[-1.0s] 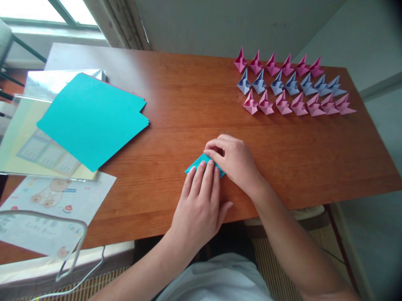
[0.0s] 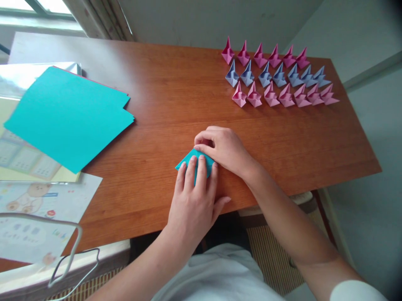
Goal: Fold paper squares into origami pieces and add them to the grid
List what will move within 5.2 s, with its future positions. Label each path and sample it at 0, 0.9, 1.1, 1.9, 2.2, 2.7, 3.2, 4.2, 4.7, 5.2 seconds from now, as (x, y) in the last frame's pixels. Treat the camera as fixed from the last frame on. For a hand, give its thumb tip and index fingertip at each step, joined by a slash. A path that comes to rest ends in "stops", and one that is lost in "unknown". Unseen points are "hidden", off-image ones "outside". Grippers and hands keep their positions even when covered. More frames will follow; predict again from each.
folded teal origami paper: (196, 161) (198, 161) (199, 167) (198, 168) (199, 163) (199, 164) (200, 164) (194, 172) (195, 176) (202, 181)
left hand: (227, 195)/(215, 164) (217, 196)/(209, 166) (204, 195)/(197, 165) (197, 194)/(189, 161) (215, 201)/(203, 169) (219, 202)/(204, 167) (218, 197)/(202, 163) (191, 188)/(191, 171) (187, 172)/(187, 169) (192, 172)/(195, 160)
right hand: (197, 147)/(197, 149) (223, 179)/(211, 165) (223, 179)/(212, 166) (224, 177)/(211, 166) (222, 176)/(211, 165) (223, 178)/(216, 165) (223, 174)/(216, 163) (208, 176)/(204, 179) (207, 195)/(200, 189) (214, 172)/(208, 168)

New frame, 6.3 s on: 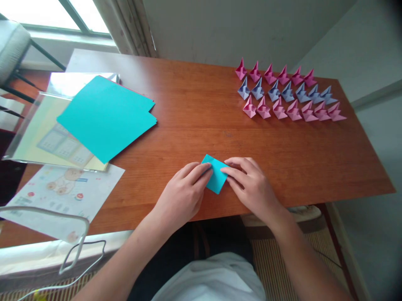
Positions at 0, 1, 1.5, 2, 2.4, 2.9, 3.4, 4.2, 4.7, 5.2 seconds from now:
folded teal origami paper: (215, 174) (213, 166) (210, 166) (211, 162) (211, 161) (210, 162) (212, 164) (208, 167) (208, 166) (212, 167)
left hand: (203, 183)/(214, 173) (206, 170)/(210, 160) (204, 168)/(208, 157) (214, 191)/(218, 168) (224, 194)/(218, 167) (223, 195)/(216, 168) (223, 194)/(216, 167) (231, 214)/(228, 186) (196, 173)/(194, 169) (205, 173)/(208, 164)
right hand: (231, 176)/(221, 172) (220, 168)/(219, 169) (218, 164)/(221, 171) (218, 164)/(221, 171) (218, 164)/(220, 167) (215, 158)/(207, 156) (215, 156)/(208, 157) (211, 155)/(210, 157) stops

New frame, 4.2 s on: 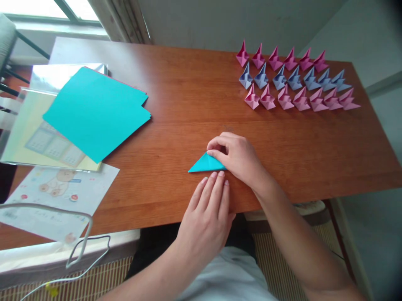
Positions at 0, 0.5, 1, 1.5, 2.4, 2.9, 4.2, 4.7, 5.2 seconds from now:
left hand: (232, 213)/(229, 184) (194, 171)/(193, 167) (204, 171)/(207, 161) (227, 196)/(219, 168) (230, 201)/(219, 168) (234, 207)/(219, 169) (196, 169)/(203, 162) (192, 168)/(197, 165) (195, 173)/(193, 175)
right hand: (211, 151)/(209, 154) (210, 152)/(208, 154) (211, 152)/(210, 155) (211, 152)/(210, 156) (212, 151)/(210, 155) (212, 152)/(211, 155) (218, 165)/(215, 163) (215, 163)/(215, 163) (216, 162)/(215, 162)

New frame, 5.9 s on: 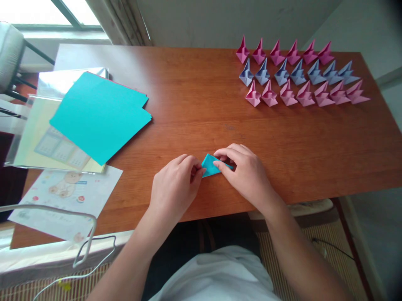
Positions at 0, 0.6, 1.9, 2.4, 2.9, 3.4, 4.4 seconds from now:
left hand: (200, 169)/(196, 174) (201, 169)/(198, 173) (200, 167)/(198, 171) (215, 194)/(219, 176) (229, 200)/(223, 173) (230, 200)/(223, 174) (244, 201)/(223, 172)
right hand: (217, 161)/(214, 159) (213, 157)/(213, 162) (213, 156)/(210, 159) (213, 156)/(212, 160) (214, 155)/(213, 160) (213, 155)/(211, 160) (211, 152)/(214, 155)

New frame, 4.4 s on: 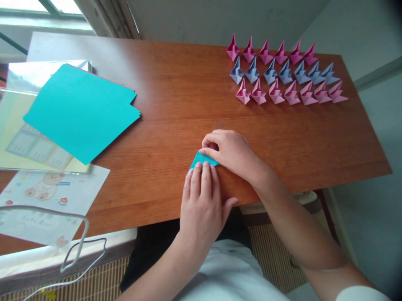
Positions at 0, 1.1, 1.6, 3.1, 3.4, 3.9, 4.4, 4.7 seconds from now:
folded teal origami paper: (202, 161) (205, 160) (203, 162) (208, 159) (207, 163) (203, 164) (206, 170) (207, 175)
left hand: (235, 197)/(214, 169) (220, 198)/(210, 172) (198, 206)/(190, 175) (211, 177)/(207, 162) (202, 169)/(207, 152) (201, 164)/(197, 143) (206, 166)/(202, 164) (208, 170)/(206, 163)
right hand: (203, 149)/(205, 152) (232, 175)/(217, 164) (232, 172)/(219, 165) (226, 167)/(222, 155) (218, 159)/(217, 160) (218, 164)/(216, 165) (223, 163)/(219, 159) (225, 168)/(219, 166)

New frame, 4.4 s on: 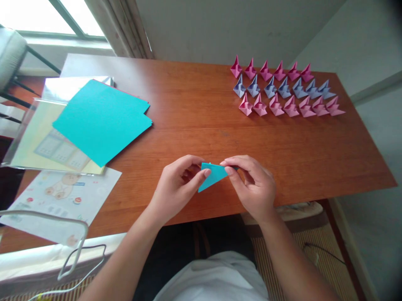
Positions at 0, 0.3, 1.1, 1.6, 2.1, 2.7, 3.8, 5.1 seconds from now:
folded teal origami paper: (212, 175) (212, 179) (212, 166) (213, 166) (212, 168) (218, 170) (211, 170) (217, 165)
left hand: (211, 171)/(207, 169) (214, 175)/(212, 168) (204, 161)/(204, 157) (204, 160)/(205, 158) (204, 161)/(204, 157) (207, 168)/(214, 158) (205, 172)/(213, 153) (221, 178)/(216, 180)
right hand: (228, 169)/(224, 164) (229, 173)/(224, 170) (219, 174)/(214, 169) (220, 175)/(214, 169) (217, 177)/(212, 172) (218, 174)/(214, 167) (227, 172)/(213, 165) (227, 166)/(225, 163)

